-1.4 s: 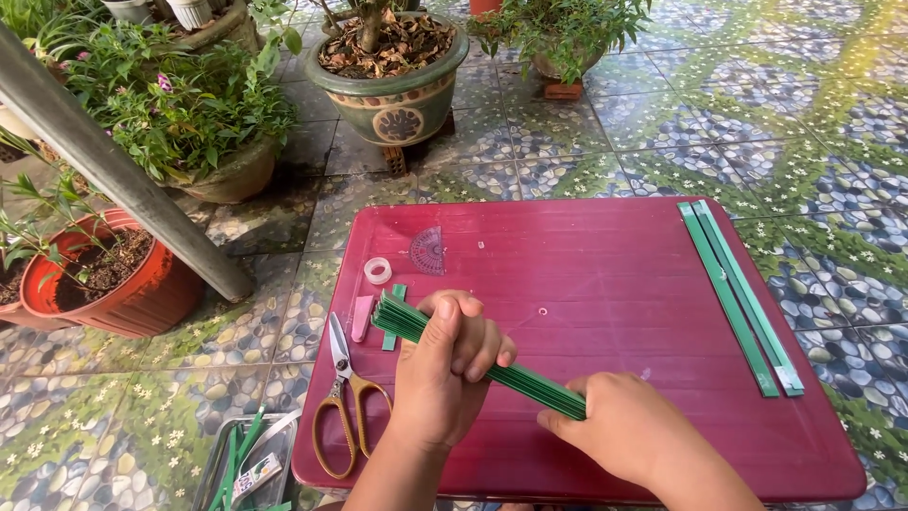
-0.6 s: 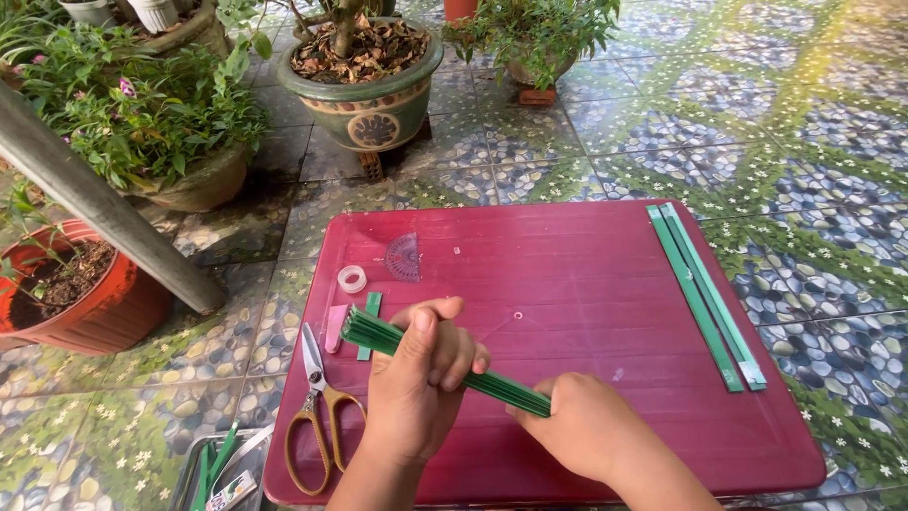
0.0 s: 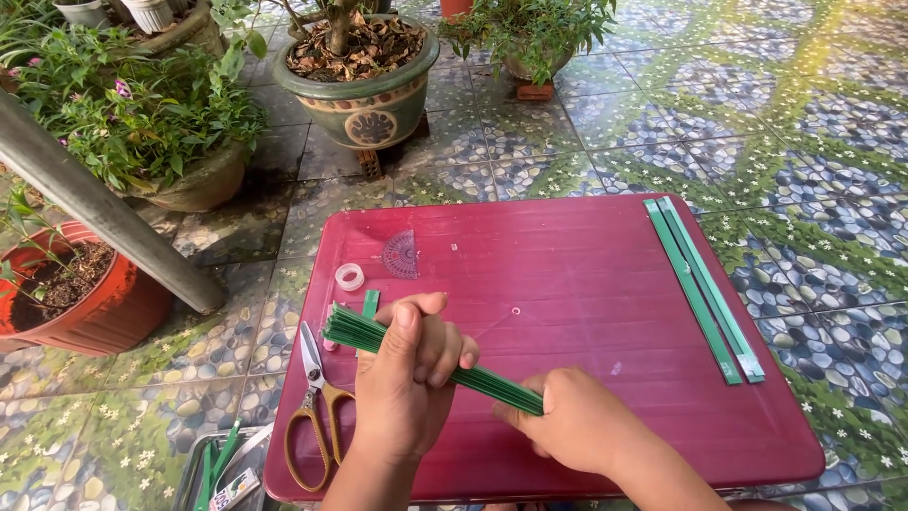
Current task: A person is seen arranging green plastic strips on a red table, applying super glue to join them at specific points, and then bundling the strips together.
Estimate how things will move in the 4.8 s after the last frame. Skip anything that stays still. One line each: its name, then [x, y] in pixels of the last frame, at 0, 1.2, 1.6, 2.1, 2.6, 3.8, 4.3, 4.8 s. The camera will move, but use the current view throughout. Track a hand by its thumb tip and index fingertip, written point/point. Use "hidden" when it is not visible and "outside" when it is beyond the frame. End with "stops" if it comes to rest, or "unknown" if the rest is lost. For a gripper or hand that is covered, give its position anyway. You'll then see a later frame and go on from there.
bundle of green plastic strips: [443, 368] [725, 244] [723, 211] [483, 313] [499, 345] [493, 350] [469, 343] [468, 347]
left hand: [408, 310]/[443, 303] [331, 304]/[375, 279] [355, 304]/[383, 279] [548, 365]/[556, 334] [533, 368]/[537, 392] [522, 347]/[532, 331] [482, 313]/[483, 344] [478, 315]/[490, 322]
right hand: [490, 405]/[538, 435] [590, 325]/[625, 370] [612, 313]/[658, 353] [516, 381]/[506, 372] [598, 352]/[589, 287] [487, 437]/[548, 461] [481, 413]/[486, 446] [481, 417]/[481, 454]

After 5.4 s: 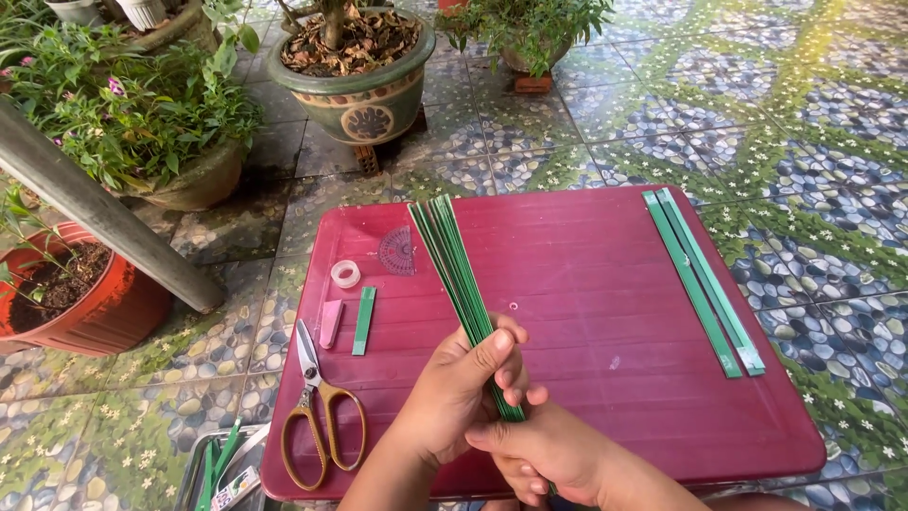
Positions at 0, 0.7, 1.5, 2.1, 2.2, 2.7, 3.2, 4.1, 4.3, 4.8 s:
bundle of green plastic strips: [482, 334] [696, 253] [595, 242] [493, 334] [492, 336] [484, 349] [483, 353] [489, 361] stops
left hand: [508, 334]/[520, 339] [422, 300]/[448, 301] [438, 303]/[467, 301] [501, 324]/[517, 317] [493, 321]/[512, 317] [487, 326]/[503, 326] [490, 333]/[501, 334] [510, 341]/[504, 350] [512, 339]/[502, 346] [494, 341]/[502, 337]
right hand: [463, 432]/[515, 458] [648, 285]/[646, 354] [584, 316]/[620, 361] [491, 399]/[523, 432] [491, 394]/[514, 430] [496, 383]/[538, 412] [498, 374]/[531, 398] [500, 379]/[528, 391] [502, 374]/[524, 387] [534, 361]/[538, 379]

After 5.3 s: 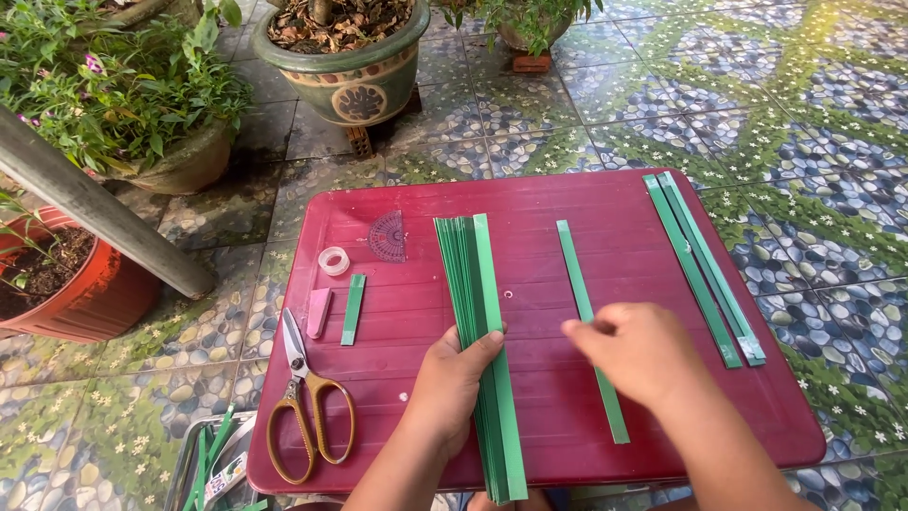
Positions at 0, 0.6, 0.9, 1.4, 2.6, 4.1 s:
right hand: [564, 320]/[587, 342] [556, 337]/[572, 359] [583, 334]/[608, 355] [505, 364]/[521, 378] [498, 370]/[519, 385] [594, 330]/[613, 344]

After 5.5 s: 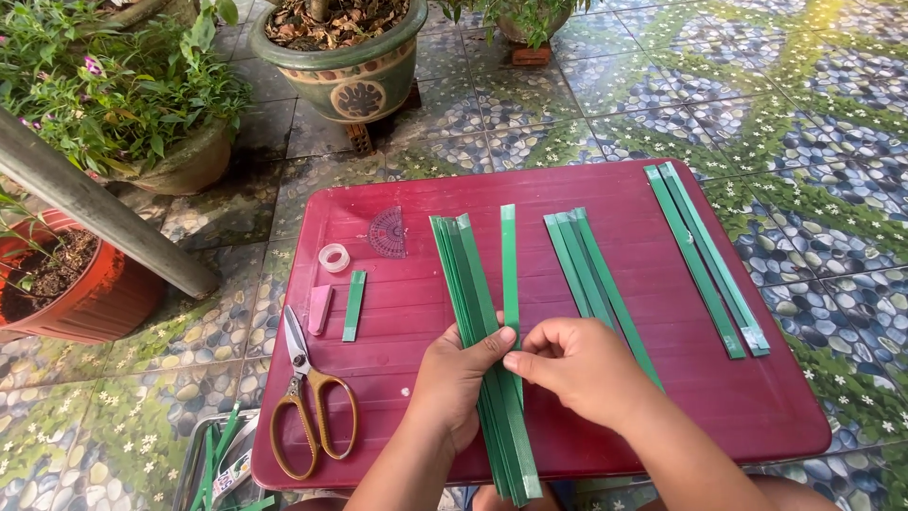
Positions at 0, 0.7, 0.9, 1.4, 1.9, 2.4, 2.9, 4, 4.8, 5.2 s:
left hand: [514, 331]/[504, 319] [500, 328]/[495, 321] [506, 330]/[499, 318] [492, 325]/[499, 310] [499, 324]/[497, 309] [485, 330]/[497, 310] [494, 319]/[502, 312] [494, 329]/[488, 320] [482, 330]/[495, 309] [492, 318]/[501, 307]
right hand: [509, 357]/[525, 371] [592, 327]/[610, 341] [542, 327]/[548, 341] [567, 320]/[570, 329] [559, 306]/[572, 327] [547, 322]/[549, 335] [557, 311]/[567, 317] [593, 312]/[606, 318] [562, 325]/[563, 337] [565, 314]/[579, 327]

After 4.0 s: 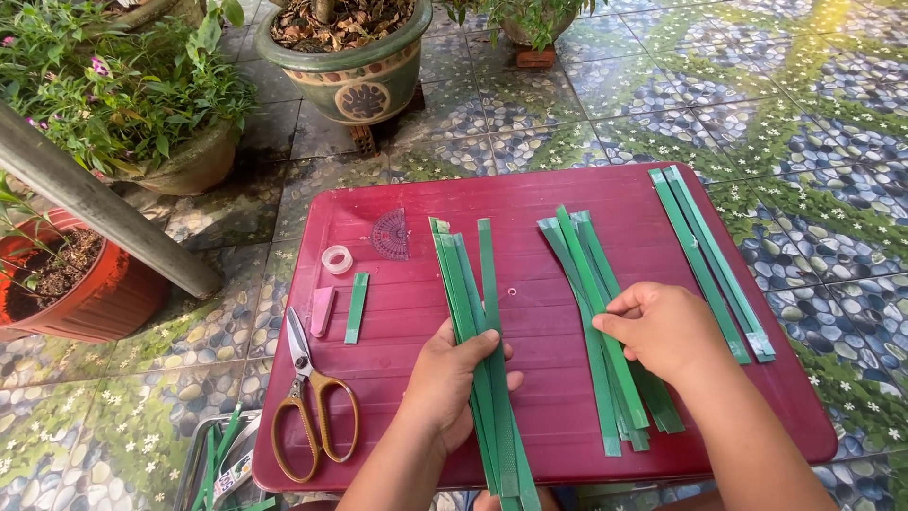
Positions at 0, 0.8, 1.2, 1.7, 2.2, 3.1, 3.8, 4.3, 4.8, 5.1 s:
left hand: [497, 334]/[490, 325] [484, 335]/[498, 314] [495, 323]/[503, 312] [490, 324]/[501, 313] [472, 344]/[493, 314] [484, 343]/[494, 311] [501, 339]/[506, 307] [499, 337]/[503, 313] [500, 339]/[515, 316] [486, 338]/[503, 308]
right hand: [596, 318]/[610, 324] [565, 330]/[565, 342] [568, 320]/[582, 333] [492, 393]/[504, 390] [588, 330]/[610, 324] [595, 313]/[594, 300] [505, 374]/[514, 385] [595, 319]/[601, 320] [495, 378]/[514, 402] [573, 323]/[582, 348]

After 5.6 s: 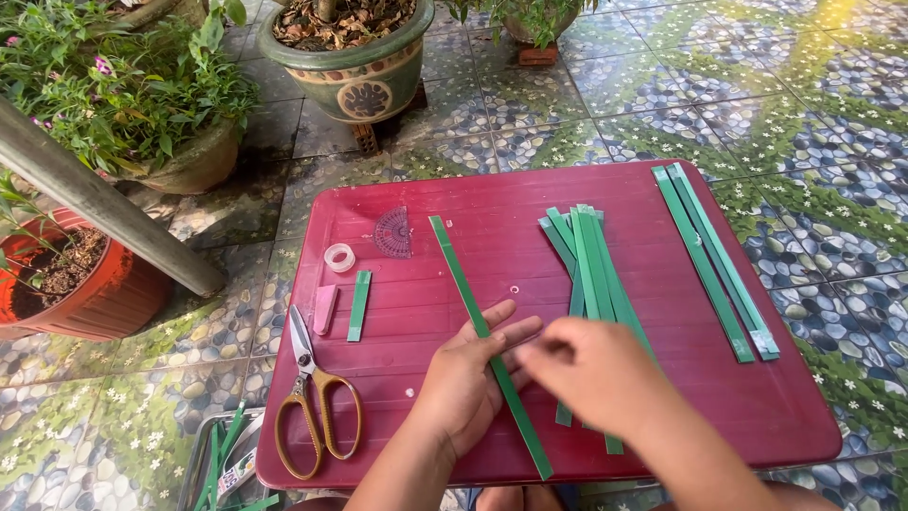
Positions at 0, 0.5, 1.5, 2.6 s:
bundle of green plastic strips: [490, 345] [591, 324] [621, 323] [609, 329]
left hand: [502, 332]/[513, 304] [495, 320]/[493, 299] [488, 324]/[497, 305] [487, 323]/[498, 306]
right hand: [521, 353]/[528, 361] [570, 324]/[584, 352] [615, 334]/[635, 286] [627, 351]/[617, 336]

